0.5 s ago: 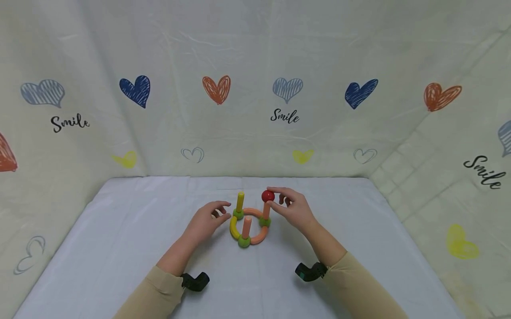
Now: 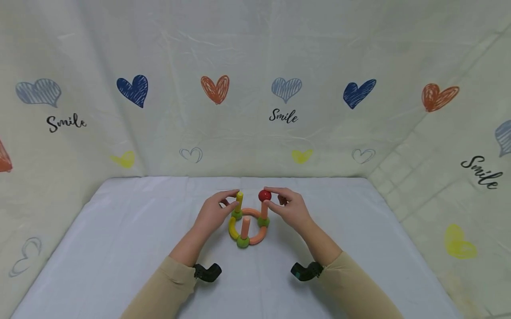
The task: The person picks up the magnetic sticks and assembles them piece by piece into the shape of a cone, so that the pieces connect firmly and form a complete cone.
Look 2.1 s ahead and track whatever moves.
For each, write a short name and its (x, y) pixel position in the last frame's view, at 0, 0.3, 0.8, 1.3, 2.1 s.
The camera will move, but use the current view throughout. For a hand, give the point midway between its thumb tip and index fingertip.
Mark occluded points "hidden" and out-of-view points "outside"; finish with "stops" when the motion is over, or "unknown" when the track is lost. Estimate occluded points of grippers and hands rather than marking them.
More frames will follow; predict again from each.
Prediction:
red magnetic ball: (264, 196) (263, 196) (255, 196) (251, 196) hidden
right hand: (272, 197) (269, 197) (261, 197) (256, 197) unknown

